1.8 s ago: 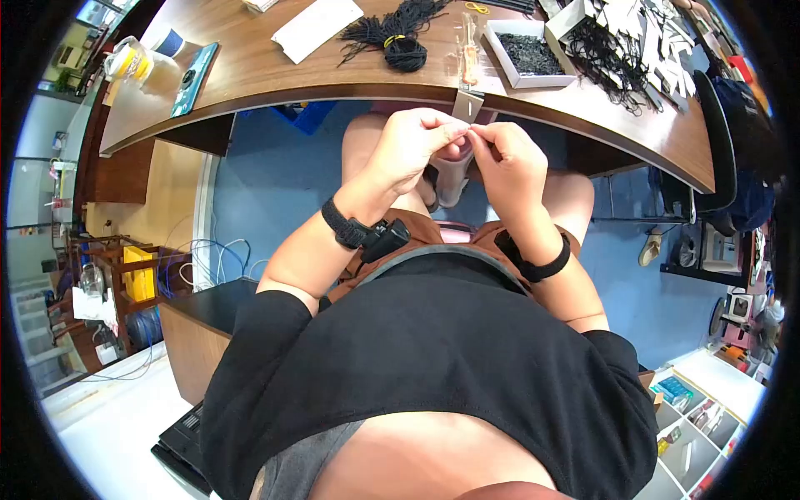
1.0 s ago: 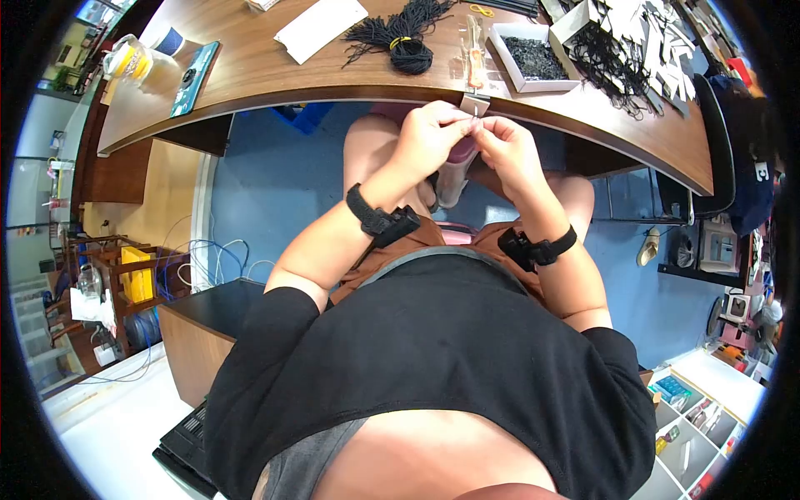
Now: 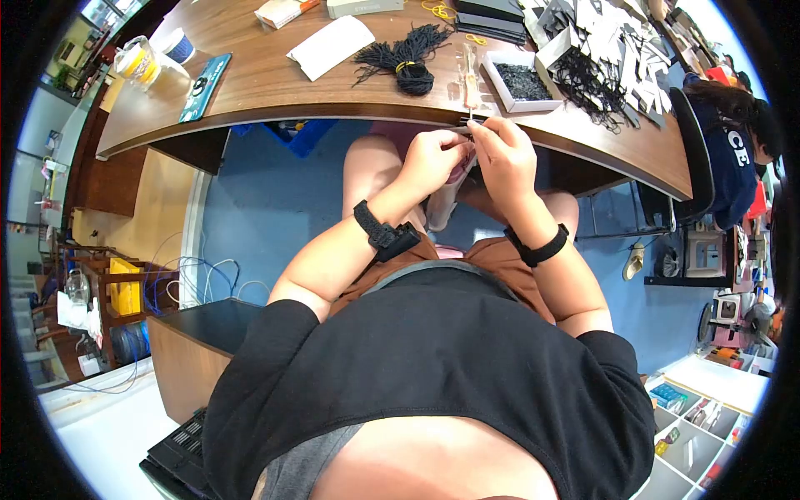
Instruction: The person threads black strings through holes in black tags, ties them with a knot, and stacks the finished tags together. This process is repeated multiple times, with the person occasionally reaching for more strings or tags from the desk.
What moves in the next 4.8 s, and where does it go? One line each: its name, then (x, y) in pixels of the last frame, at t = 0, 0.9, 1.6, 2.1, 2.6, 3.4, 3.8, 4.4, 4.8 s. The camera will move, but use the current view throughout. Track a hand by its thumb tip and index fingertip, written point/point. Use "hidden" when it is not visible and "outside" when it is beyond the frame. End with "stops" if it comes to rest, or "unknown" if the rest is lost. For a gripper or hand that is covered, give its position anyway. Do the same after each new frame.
pale paper hang tag: (464, 131) (462, 156) (458, 170) (479, 165) (462, 155) hidden hidden hidden hidden
pale paper hang tag: hidden hidden hidden hidden hidden hidden (437, 130) (464, 143) (465, 132)
thin black string: hidden (467, 149) (453, 149) (485, 144) hidden hidden hidden hidden hidden
left hand: (470, 145)/(470, 148) (460, 164)/(462, 170) (448, 148)/(456, 151) (463, 175)/(472, 131) (448, 166)/(468, 156) (327, 53)/(318, 49) (416, 123)/(413, 121) (461, 156)/(455, 157) (416, 103)/(410, 99)
right hand: (479, 139)/(477, 126) (473, 144)/(471, 144) (461, 181)/(458, 154) (493, 140)/(487, 149) (578, 134)/(563, 148) (582, 65)/(588, 52) (476, 143)/(474, 131) (471, 149)/(469, 157) (452, 90)/(456, 84)

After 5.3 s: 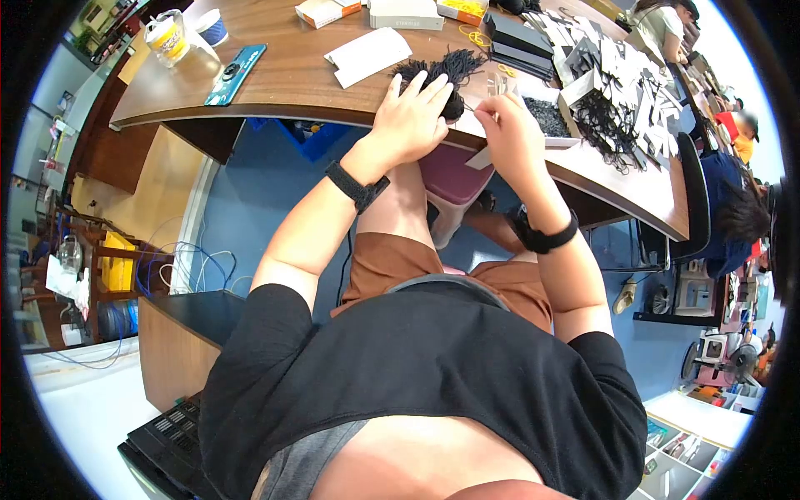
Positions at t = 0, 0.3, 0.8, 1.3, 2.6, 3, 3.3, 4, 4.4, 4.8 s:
thin black string: (470, 107) (517, 148) (488, 207) (531, 179) (507, 167) (500, 151) (501, 154) (516, 156) (521, 168) (515, 168)
left hand: (437, 118)/(446, 85) (451, 116)/(455, 83) (501, 172)/(515, 185) (529, 188)/(528, 210) (504, 167)/(507, 173) (490, 156)/(496, 162) (490, 155)/(494, 166) (507, 160)/(508, 167) (511, 170)/(513, 174) (511, 175)/(515, 178)
right hand: (481, 114)/(483, 112) (554, 154)/(553, 153) (494, 239)/(499, 235) (535, 192)/(523, 181) (629, 193)/(626, 190) (555, 123)/(558, 120) (560, 108)/(559, 107) (564, 165)/(550, 123) (560, 175)/(538, 128) (528, 179)/(516, 144)

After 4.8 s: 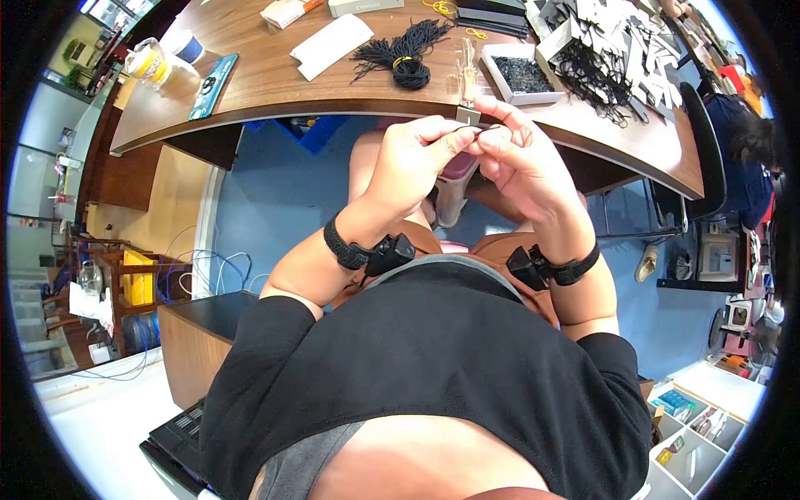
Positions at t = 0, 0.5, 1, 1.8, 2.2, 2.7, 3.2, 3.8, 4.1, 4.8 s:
thin black string: (474, 129) (450, 134) (457, 141) (477, 138) (469, 155) (459, 163) (484, 161) (475, 154) (486, 163) (481, 149)
left hand: (469, 137)/(477, 140) (452, 140)/(459, 141) (452, 141)/(456, 145) (448, 142)/(442, 151) (467, 154)/(473, 156) (464, 171)/(464, 162) (478, 167)/(484, 162) (479, 164)/(480, 153) (480, 162)/(485, 162) (474, 153)/(479, 148)
right hand: (487, 137)/(475, 103) (469, 133)/(466, 130) (480, 152)/(485, 114) (508, 149)/(506, 137) (488, 179)/(481, 163) (472, 167)/(473, 171) (494, 161)/(487, 180) (494, 163)/(493, 161) (484, 166)/(491, 163) (494, 156)/(500, 148)

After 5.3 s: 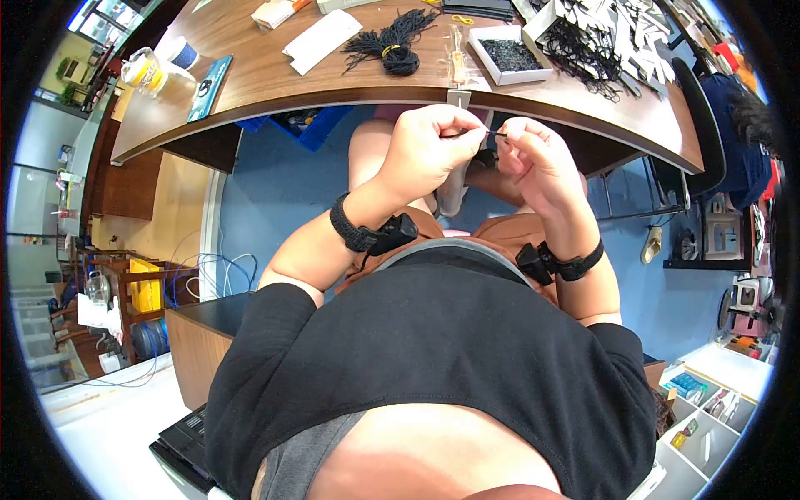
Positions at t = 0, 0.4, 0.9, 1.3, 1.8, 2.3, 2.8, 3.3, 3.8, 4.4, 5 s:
pale paper hang tag: (459, 100) (459, 100) (459, 100) (459, 100) (459, 100) (459, 100) (448, 126) (441, 135) (450, 147) (454, 142) (455, 157)
black hang tag: hidden hidden hidden hidden hidden hidden (451, 125) (447, 129) (455, 148) hidden hidden
thin black string: (485, 132) (478, 128) (463, 126) (434, 124) (458, 126) (457, 118) (454, 131) (446, 126) (449, 131) (467, 125) hidden
left hand: (480, 138)/(483, 135) (476, 132)/(477, 132) (427, 121)/(431, 123) (424, 107)/(441, 122) (441, 120)/(440, 116) (455, 119)/(455, 119) (449, 132)/(452, 135) (427, 137)/(428, 141) (433, 131)/(431, 141) (444, 137)/(452, 110) (462, 164)/(467, 148)
right hand: (513, 133)/(508, 136) (494, 132)/(491, 117) (503, 133)/(502, 128) (450, 125)/(451, 118) (474, 112)/(470, 114) (476, 102)/(487, 86) (458, 137)/(462, 126) (477, 109)/(472, 114) (480, 129)/(456, 115) (467, 122)/(462, 127) (475, 158)/(477, 163)

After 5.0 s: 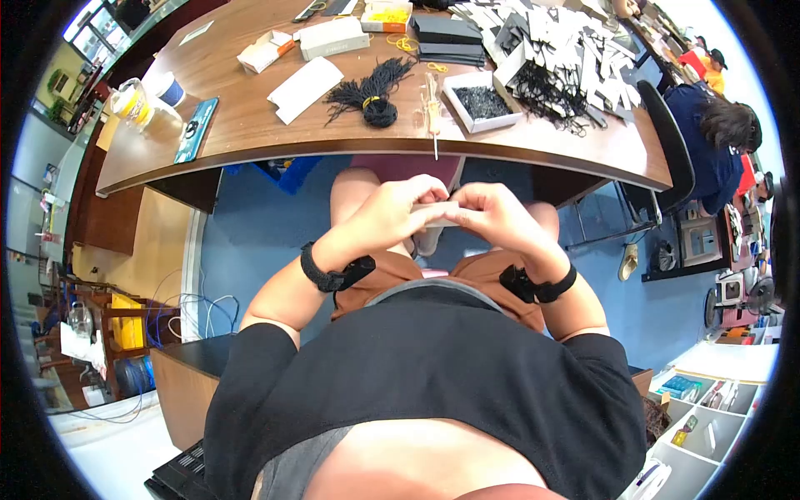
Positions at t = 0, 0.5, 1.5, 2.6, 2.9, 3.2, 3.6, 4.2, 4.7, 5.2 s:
stack of black tags: (451, 54) (451, 54) (451, 52) (439, 35) (435, 33) (437, 33) (508, 20) (597, 99) (565, 119) (459, 159)
left hand: (439, 213)/(443, 197) (301, 110)/(291, 101) (341, 111)/(340, 104) (340, 112)/(342, 107) (338, 110)/(340, 105) (340, 112)/(341, 107) (343, 112)/(346, 108) (472, 140)/(473, 117) (508, 154)/(505, 122) (469, 136)/(476, 123)
right hand: (451, 208)/(453, 211) (553, 68)/(561, 59) (447, 65)/(444, 47) (451, 43)/(441, 31) (448, 43)/(442, 30) (446, 45)/(443, 34) (516, 8)/(497, 8) (598, 95)/(604, 84) (553, 135)/(559, 117) (461, 191)/(438, 176)

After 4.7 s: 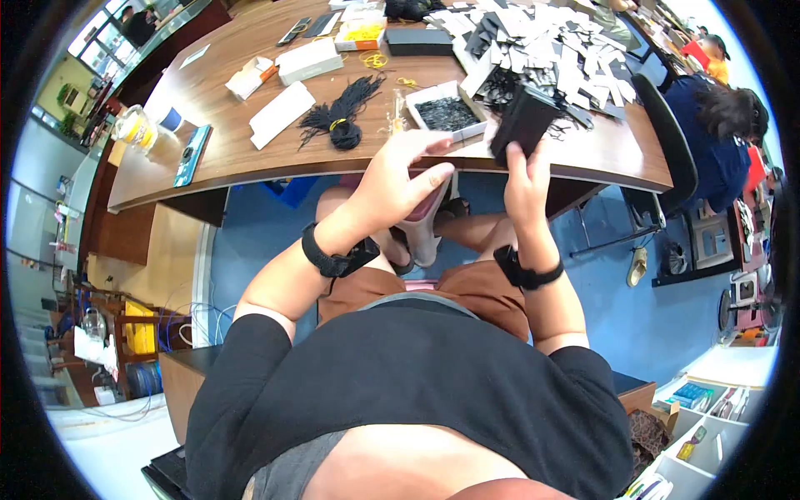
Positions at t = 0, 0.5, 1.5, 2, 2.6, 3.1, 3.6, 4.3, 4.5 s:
stack of black tags: (525, 125) (391, 182) (406, 191) (407, 189) (410, 182) (414, 181) (416, 178) (379, 219) (382, 225)
left hand: (448, 172)/(449, 137) (394, 160)/(410, 143) (394, 166)/(400, 156) (383, 167)/(395, 155) (385, 165)/(389, 145) (383, 161)/(393, 147) (373, 154)/(398, 150) (405, 214)/(394, 203) (403, 231)/(405, 229)
right hand: (511, 144)/(518, 123) (391, 215)/(376, 199) (416, 214)/(396, 203) (418, 214)/(396, 197) (418, 202)/(400, 186) (426, 199)/(403, 184) (420, 201)/(403, 185) (380, 264)/(370, 250) (379, 258)/(372, 233)

